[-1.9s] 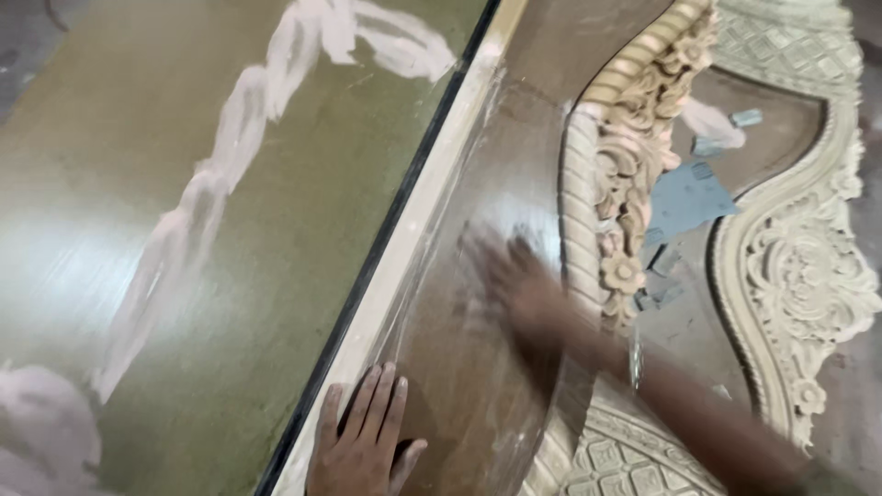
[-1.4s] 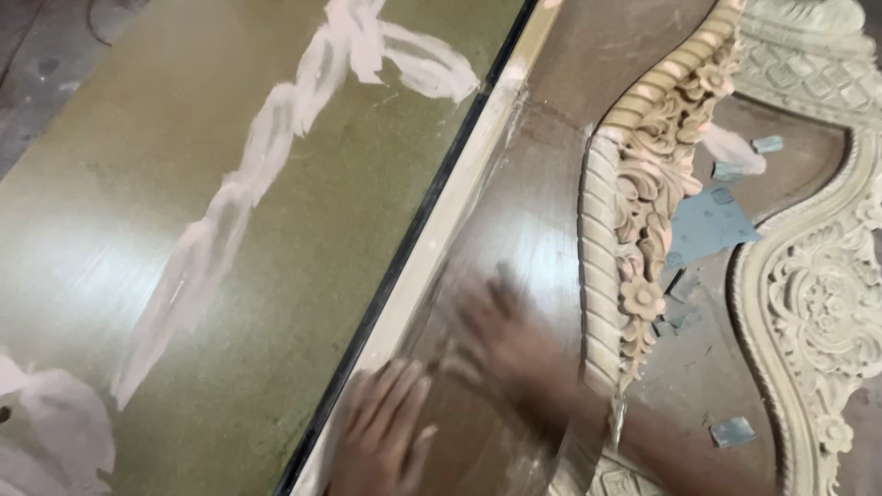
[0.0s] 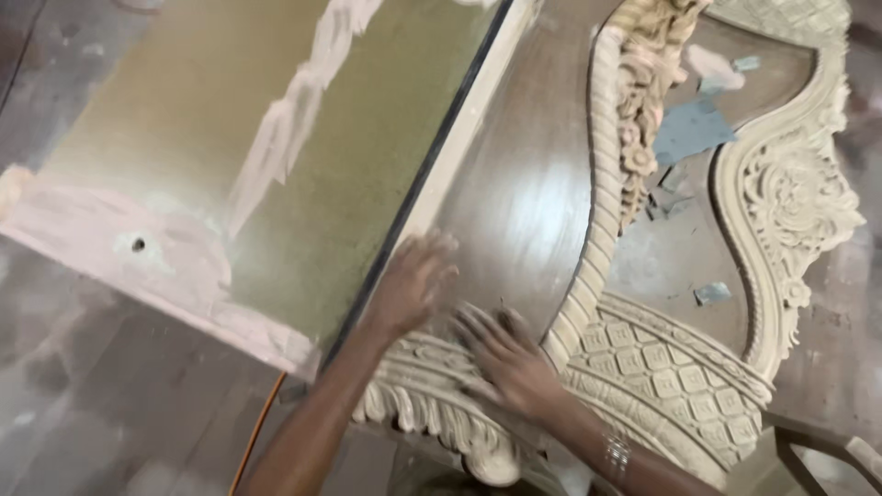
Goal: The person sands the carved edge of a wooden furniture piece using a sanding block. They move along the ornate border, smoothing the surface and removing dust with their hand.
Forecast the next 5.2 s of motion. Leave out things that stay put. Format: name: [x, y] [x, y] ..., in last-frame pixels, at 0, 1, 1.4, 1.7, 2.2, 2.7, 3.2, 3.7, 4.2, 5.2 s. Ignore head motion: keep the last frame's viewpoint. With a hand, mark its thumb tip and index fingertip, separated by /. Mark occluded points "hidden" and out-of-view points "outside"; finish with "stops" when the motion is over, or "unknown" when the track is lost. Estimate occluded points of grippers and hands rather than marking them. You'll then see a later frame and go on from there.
worn gray sandpaper piece: hidden hidden hidden [574, 150] [532, 341] [521, 340] [513, 318] [555, 327] [681, 302] [681, 302]
small folded blue-gray sandpaper piece: [711, 293] [711, 293] [711, 293] [711, 293] [711, 293] [711, 293] [711, 293] [711, 293] [699, 300] [746, 292]
left hand: [454, 271]/[452, 244] [484, 271]/[474, 232] [489, 253]/[477, 204] [498, 259]/[487, 218] [501, 263]/[493, 233] [500, 305]/[493, 276] [528, 381]/[499, 342] [577, 401]/[548, 362] [597, 374]/[558, 343] [715, 289]/[715, 293]
right hand: [457, 393]/[459, 330] [484, 357]/[464, 320] [481, 205]/[477, 148] [524, 197]/[524, 153] [474, 410]/[526, 348] [466, 398]/[510, 348] [513, 348]/[501, 318] [558, 320]/[560, 315] [694, 305]/[684, 283] [744, 292]/[725, 282]

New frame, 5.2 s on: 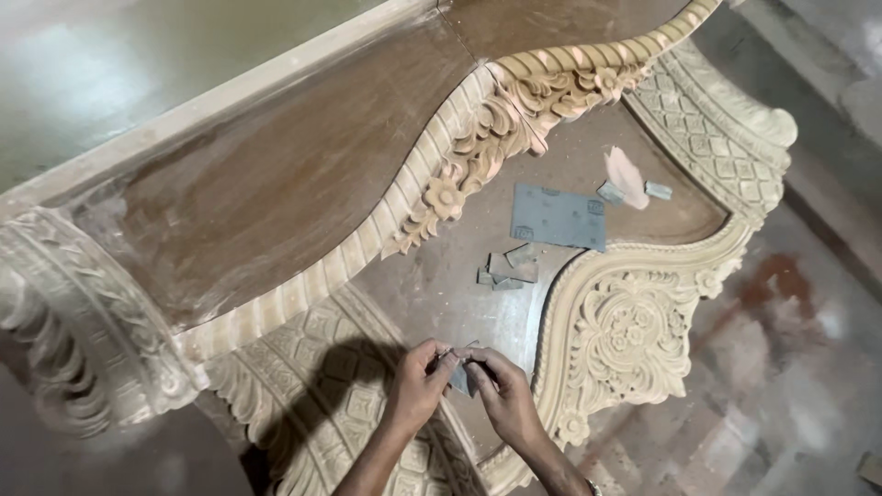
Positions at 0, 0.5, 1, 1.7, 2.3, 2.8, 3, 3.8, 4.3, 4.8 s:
small folded blue-gray sandpaper piece: [462, 369] [501, 301] [581, 240] [563, 185] [545, 132] [545, 135] [545, 136] [545, 141] [555, 141] [578, 136]
left hand: [454, 356]/[456, 362] [492, 294]/[483, 306] [469, 196]/[475, 154] [471, 176]/[479, 142] [460, 190]/[479, 143] [461, 180]/[477, 136] [463, 178]/[479, 133] [461, 177]/[479, 131] [468, 186]/[481, 130] [461, 182]/[477, 133]
right hand: [467, 370]/[459, 352] [517, 324]/[503, 299] [587, 248]/[574, 239] [566, 151]/[540, 142] [551, 143]/[530, 143] [539, 137]/[524, 142] [534, 119]/[516, 123] [546, 139]/[526, 146] [554, 143]/[540, 147] [564, 147]/[554, 152]

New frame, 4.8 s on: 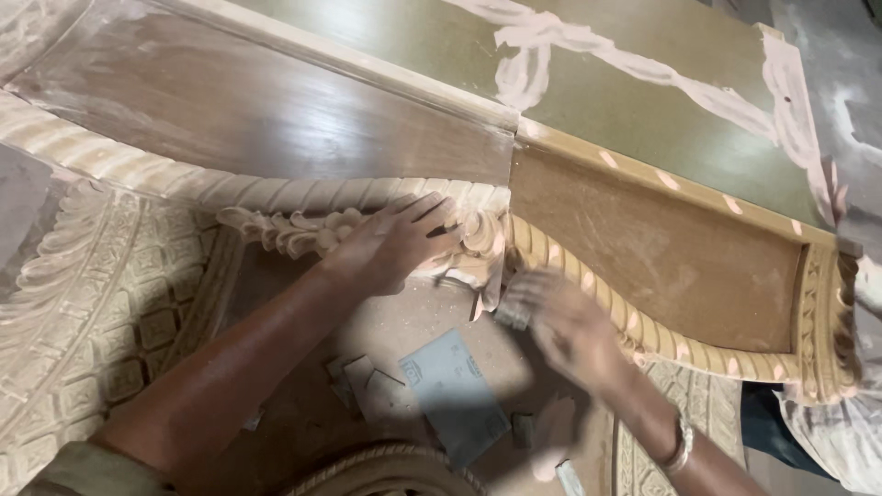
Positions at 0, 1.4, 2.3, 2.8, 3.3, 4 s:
small folded blue-gray sandpaper piece: [514, 311] [499, 305] [464, 368] [496, 273] [493, 236] [536, 324]
left hand: [405, 254]/[462, 231] [405, 253]/[466, 239] [406, 283]/[458, 249] [448, 306]/[463, 223] [455, 295]/[466, 224] [454, 300]/[473, 241]
right hand: [516, 321]/[496, 312] [520, 292]/[506, 289] [484, 359]/[471, 347] [488, 269]/[499, 271] [487, 254]/[492, 250] [518, 328]/[536, 329]

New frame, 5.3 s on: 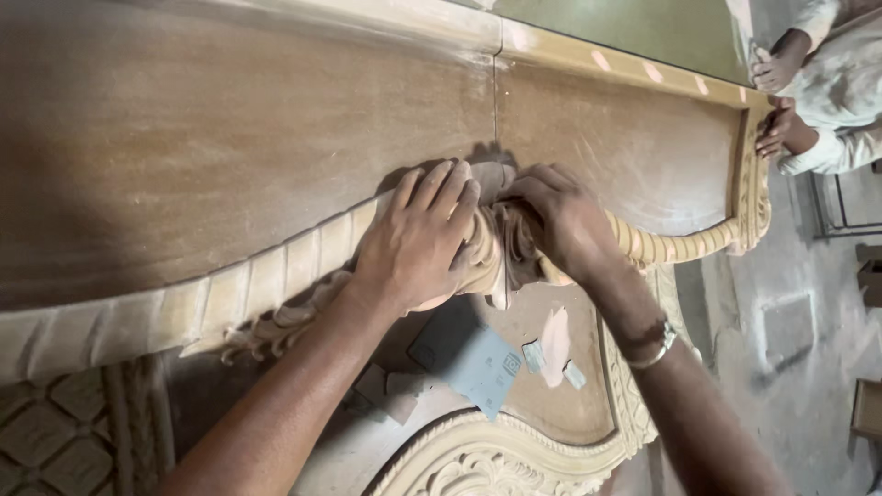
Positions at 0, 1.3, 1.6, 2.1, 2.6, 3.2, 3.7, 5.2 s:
small folded blue-gray sandpaper piece: hidden [521, 225] [513, 211] [513, 216] [520, 248] [518, 248] [516, 237] [473, 346]
left hand: [470, 249]/[469, 183] [485, 253]/[481, 194] [483, 250]/[480, 192] [482, 249]/[479, 191] [481, 246]/[482, 193] [479, 251]/[472, 190] [490, 244]/[483, 189] [483, 248]/[482, 193]
right hand: [526, 221]/[517, 201] [532, 248]/[530, 211] [519, 253]/[517, 218] [526, 257]/[510, 225] [533, 274]/[510, 245] [540, 275]/[510, 267] [529, 264]/[507, 252] [483, 351]/[481, 320]

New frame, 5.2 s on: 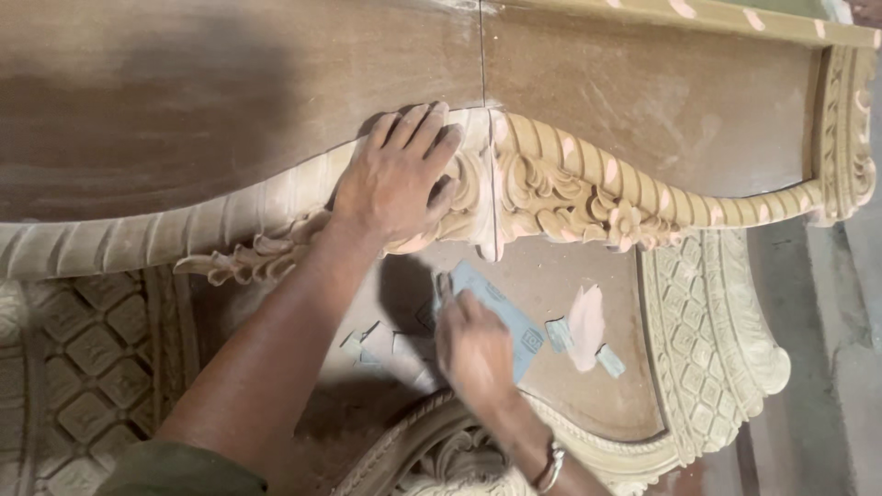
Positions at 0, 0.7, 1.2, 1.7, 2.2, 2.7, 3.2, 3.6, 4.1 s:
small folded blue-gray sandpaper piece: [444, 287] [464, 259] [481, 213] [471, 226] [483, 220] [474, 229] [453, 218] [450, 224] [473, 248]
right hand: [454, 292]/[453, 260] [458, 283]/[479, 242] [449, 262]/[479, 222] [464, 270]/[460, 223] [481, 261]/[470, 214] [477, 270]/[463, 224] [462, 248]/[445, 230] [466, 242]/[455, 228] [467, 244]/[480, 234]

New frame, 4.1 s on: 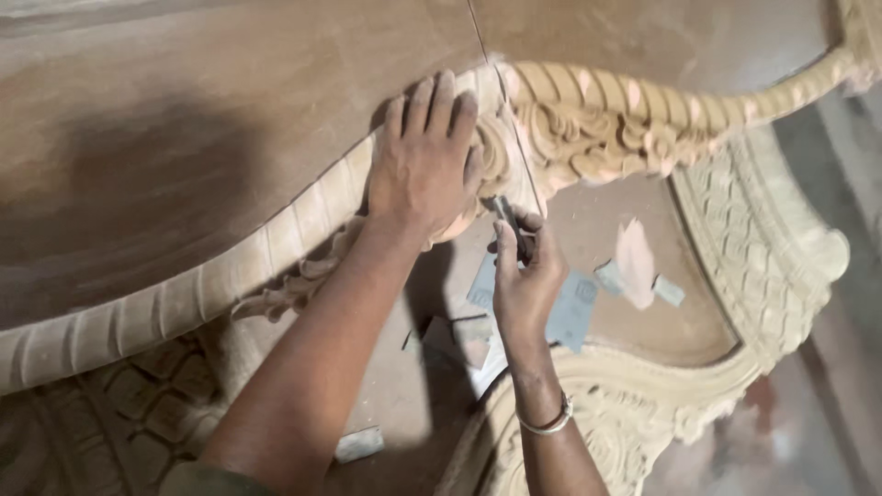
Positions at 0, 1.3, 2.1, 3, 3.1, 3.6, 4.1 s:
small folded blue-gray sandpaper piece: [507, 220] [487, 199] [490, 182] [497, 184] [500, 178] [514, 180] [505, 188]
right hand: [501, 218]/[509, 205] [483, 204]/[490, 214] [510, 216]/[484, 191] [520, 194]/[476, 180] [517, 195]/[481, 175] [544, 175]/[492, 173] [504, 204]/[489, 192]

